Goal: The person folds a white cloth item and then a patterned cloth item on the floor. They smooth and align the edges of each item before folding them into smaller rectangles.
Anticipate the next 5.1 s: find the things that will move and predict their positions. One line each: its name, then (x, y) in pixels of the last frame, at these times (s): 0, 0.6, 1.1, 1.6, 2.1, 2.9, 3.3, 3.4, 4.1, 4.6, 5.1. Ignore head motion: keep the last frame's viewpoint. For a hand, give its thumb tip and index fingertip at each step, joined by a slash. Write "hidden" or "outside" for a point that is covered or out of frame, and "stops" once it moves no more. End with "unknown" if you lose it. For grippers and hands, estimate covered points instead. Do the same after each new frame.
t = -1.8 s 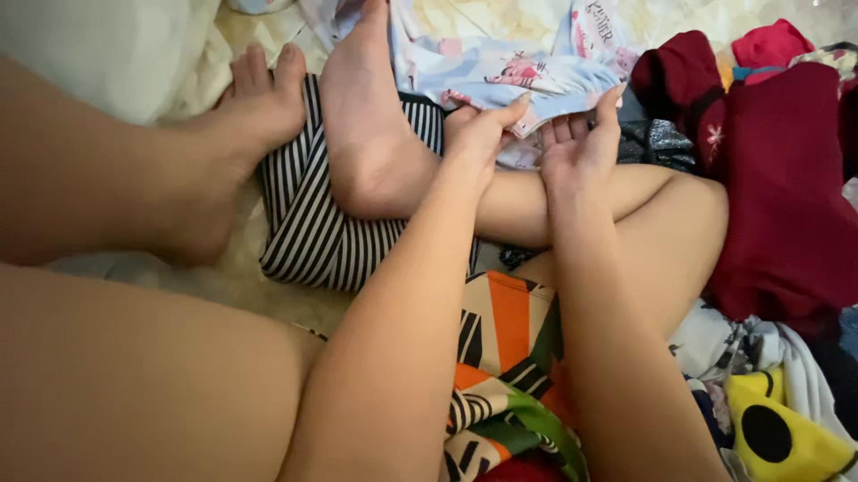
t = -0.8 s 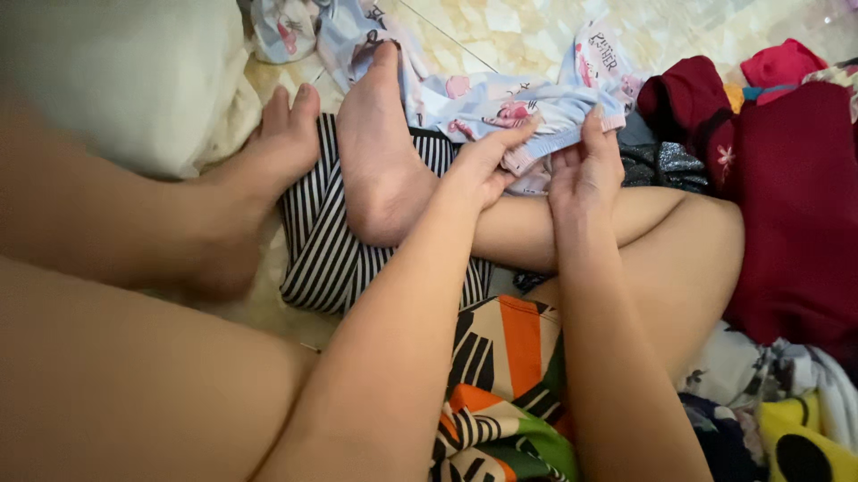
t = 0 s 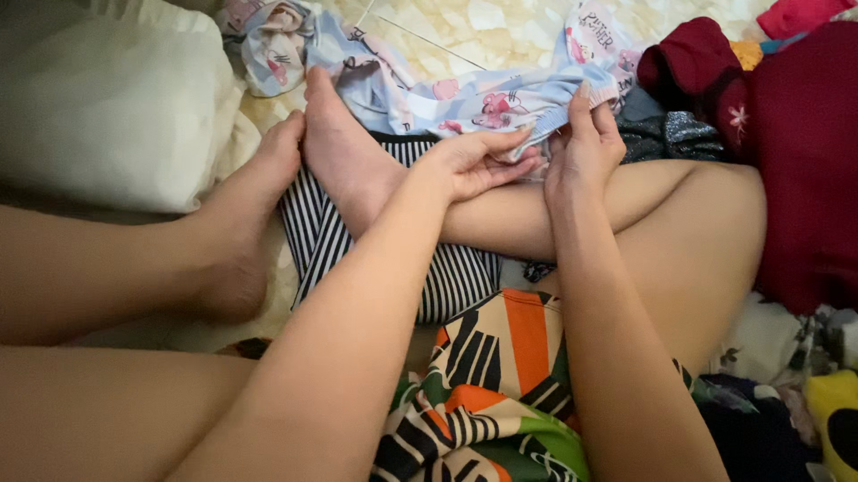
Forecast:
left hand: (529, 137)/(535, 138) (515, 104)/(527, 117) (524, 109)/(534, 125) (531, 114)/(511, 134) (536, 121)/(521, 141) (534, 124)/(514, 137) (531, 125)/(510, 135) (531, 127)/(509, 135) (514, 119)/(502, 129) (511, 129)/(487, 128) (494, 131)/(472, 126)
right hand: (580, 92)/(580, 93) (567, 95)/(571, 95) (557, 102)/(563, 100) (568, 96)/(577, 90) (588, 94)/(595, 92) (579, 94)/(592, 90) (585, 95)/(587, 95) (579, 99)/(578, 103) (589, 104)/(579, 116) (576, 105)/(612, 136) (588, 110)/(582, 125)

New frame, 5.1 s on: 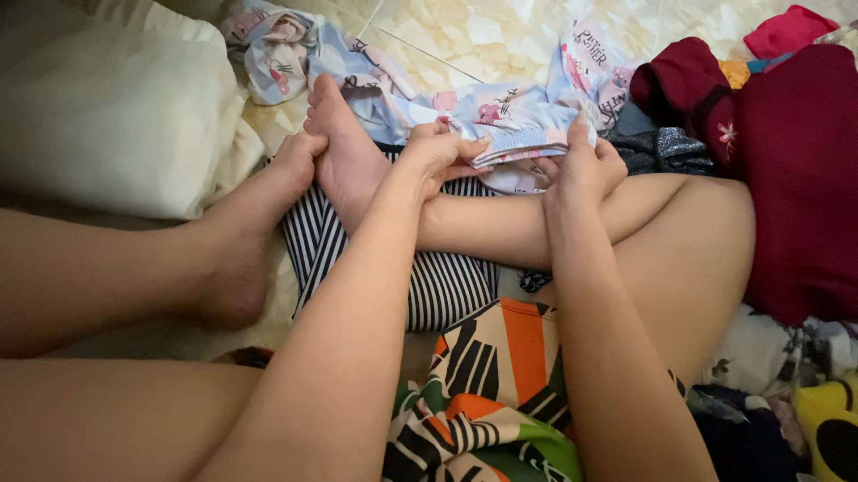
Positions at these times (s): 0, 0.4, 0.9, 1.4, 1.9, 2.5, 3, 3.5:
left hand: (494, 143)/(472, 136) (496, 143)/(474, 137) (494, 136)/(474, 133) (498, 139)/(477, 134) (509, 156)/(483, 139) (510, 157)/(490, 153) (513, 149)/(503, 161) (512, 151)/(502, 163)
right hand: (585, 124)/(579, 139) (594, 119)/(583, 138) (574, 112)/(562, 136) (515, 134)/(531, 145) (504, 122)/(526, 137) (538, 124)/(549, 131) stops

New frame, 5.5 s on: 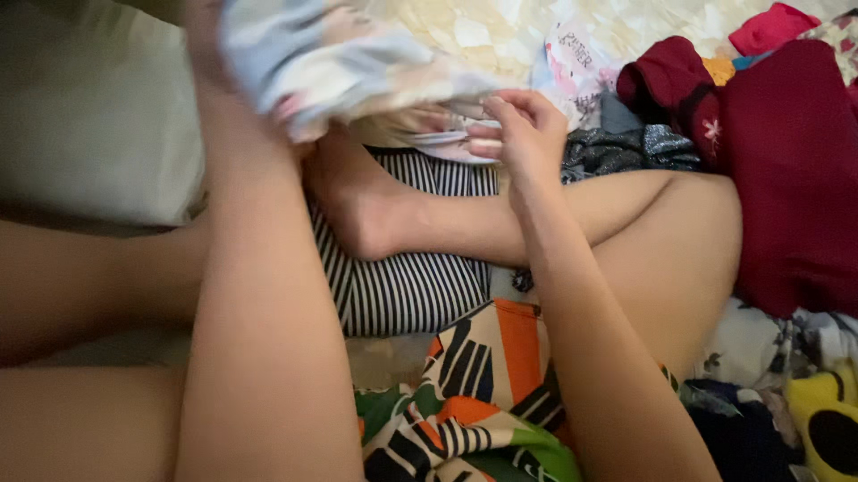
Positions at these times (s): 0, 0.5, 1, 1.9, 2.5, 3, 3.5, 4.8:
light blue Pink Panther print pants: (389, 80) (345, 110) (507, 7) (452, 62) (408, 130) (507, 20) (428, 108) (352, 101)
left hand: (271, 13)/(330, 54) (151, 12)/(180, 61) outside (270, 7)/(248, 2) outside (267, 5)/outside (398, 36)/(403, 68) outside
right hand: (487, 106)/(488, 104) (379, 102)/(402, 121) outside (563, 14)/(564, 5) (571, 90)/(550, 102) (625, 25)/(651, 34) (543, 113)/(536, 113) (442, 150)/(447, 154)

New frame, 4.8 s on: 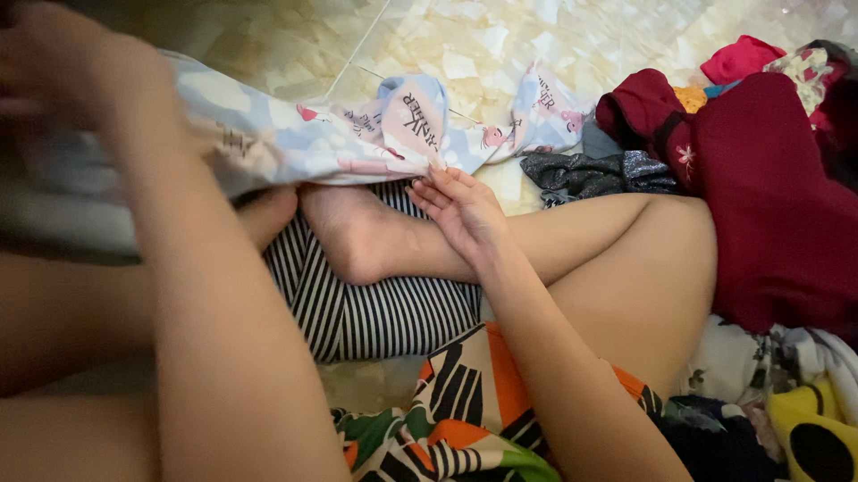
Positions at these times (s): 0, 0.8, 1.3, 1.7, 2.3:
light blue Pink Panther print pants: (349, 134) (333, 143) (310, 105) (339, 87) (305, 38)
left hand: (40, 44)/(39, 16) (425, 139)/(411, 163) (353, 105)/(356, 120) (342, 71)/(340, 87) (178, 4)/(199, 43)
right hand: (435, 178)/(440, 182) (426, 176)/(433, 164) (414, 185)/(410, 153) (451, 120)/(442, 158) (585, 12)/(573, 31)

